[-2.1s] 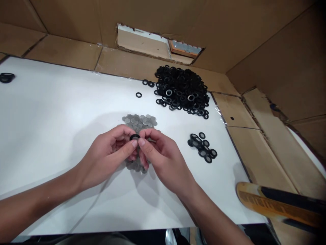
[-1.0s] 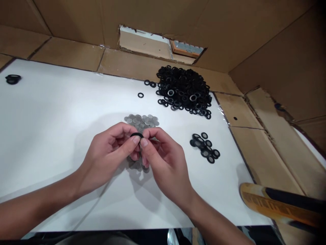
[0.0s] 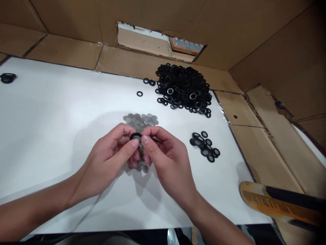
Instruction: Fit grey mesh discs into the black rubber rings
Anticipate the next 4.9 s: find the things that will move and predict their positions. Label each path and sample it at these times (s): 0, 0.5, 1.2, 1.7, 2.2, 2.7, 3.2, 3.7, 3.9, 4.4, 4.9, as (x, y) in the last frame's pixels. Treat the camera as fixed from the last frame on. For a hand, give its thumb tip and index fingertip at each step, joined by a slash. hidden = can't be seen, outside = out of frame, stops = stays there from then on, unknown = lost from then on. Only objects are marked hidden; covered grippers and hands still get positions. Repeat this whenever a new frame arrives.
right hand: (138, 133)/(140, 142) (142, 134)/(141, 150) (140, 136)/(140, 143) (141, 135)/(141, 143) (138, 138)/(141, 143) (136, 137)/(137, 144) (140, 134)/(141, 142) (139, 137)/(140, 147) (139, 139)/(141, 148) (139, 139)/(140, 148) (138, 135)/(141, 144)

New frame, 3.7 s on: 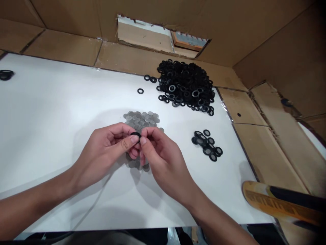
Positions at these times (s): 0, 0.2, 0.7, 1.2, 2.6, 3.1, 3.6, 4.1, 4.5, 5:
left hand: (141, 135)/(140, 143) (142, 138)/(141, 144) (140, 133)/(140, 141) (139, 134)/(138, 140) (137, 137)/(138, 143) (137, 135)/(138, 142) (135, 134)/(137, 138) (140, 134)/(137, 133) (141, 143)/(142, 137) (138, 145)/(143, 137)

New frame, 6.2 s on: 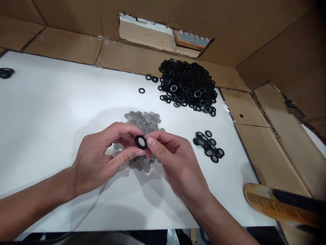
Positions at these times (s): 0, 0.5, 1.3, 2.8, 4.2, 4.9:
black rubber ring: hidden hidden hidden hidden (181, 105) (152, 125)
left hand: (146, 146)/(141, 137) (137, 145)/(133, 151) (138, 144)/(137, 143) (137, 142)/(136, 142) (130, 132)/(132, 130) (135, 128)/(138, 127)
right hand: (144, 136)/(147, 155) (141, 143)/(143, 148) (140, 142)/(142, 151) (142, 140)/(144, 150) (187, 106)/(186, 103) (153, 117)/(157, 121)

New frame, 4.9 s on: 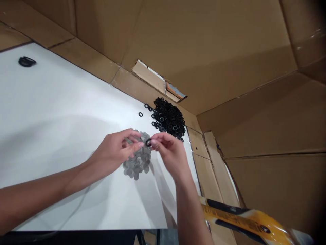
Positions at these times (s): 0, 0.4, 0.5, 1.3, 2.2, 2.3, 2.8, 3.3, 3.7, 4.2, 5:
black rubber ring: (149, 142) (135, 134) (133, 133) (136, 138) (144, 145) stops
left hand: (142, 142)/(141, 142) (134, 135)/(132, 138) (133, 133)/(130, 136) (135, 136)/(132, 139) (145, 146)/(140, 146) (146, 147)/(141, 148) (145, 145)/(140, 149) (142, 145)/(139, 149) (141, 146)/(141, 148) (141, 145)/(141, 147) (145, 146)/(144, 148)
right hand: (152, 137)/(152, 140) (141, 143)/(139, 142) (140, 146)/(139, 145) (145, 146)/(146, 150) (143, 144)/(145, 146) (143, 145)/(145, 146) (146, 144)/(145, 150) (145, 144)/(145, 147) (145, 146)/(145, 150) (144, 149)/(144, 150) (145, 146)/(147, 149)

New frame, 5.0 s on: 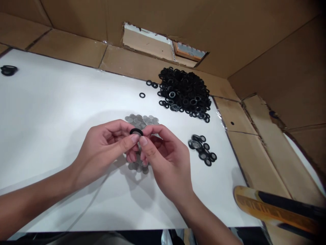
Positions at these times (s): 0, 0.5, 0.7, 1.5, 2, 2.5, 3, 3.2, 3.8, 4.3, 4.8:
black rubber ring: (137, 133) (137, 136) (137, 139) (138, 138) (137, 137) (137, 135) (138, 138) (139, 140) (137, 136) (139, 136) (136, 135)
grey mesh disc: (137, 135) (138, 138) (138, 141) (139, 140) (138, 138) (138, 136) (139, 140) (140, 141) (138, 137) (140, 138) (137, 136)
left hand: (141, 134)/(140, 138) (140, 136)/(141, 140) (139, 137)/(137, 143) (140, 140)/(138, 145) (141, 137)/(141, 140) (144, 136)/(142, 140) (139, 142)/(137, 144) (141, 142)/(140, 147) (141, 136)/(139, 139) (141, 137)/(141, 143) (138, 133)/(137, 139)
right hand: (138, 134)/(143, 138) (142, 136)/(139, 144) (143, 140)/(142, 147) (138, 135)/(143, 143) (141, 138)/(143, 142) (136, 136)/(143, 138) (138, 138)/(141, 141) (144, 136)/(142, 142) (137, 137)/(144, 141) (143, 133)/(146, 145) (137, 133)/(143, 140)

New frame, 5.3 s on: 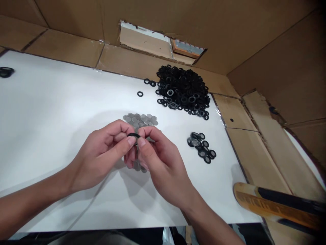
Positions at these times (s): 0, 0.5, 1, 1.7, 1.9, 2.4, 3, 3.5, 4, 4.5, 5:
right hand: (136, 134)/(138, 146) (135, 131)/(139, 141) (139, 135)/(140, 147) (132, 138)/(137, 141) (130, 140)/(138, 145) (135, 137)/(140, 147) (131, 137)/(141, 141) (139, 135)/(141, 147) (135, 135)/(137, 141) (140, 131)/(142, 143) (140, 134)/(141, 144)

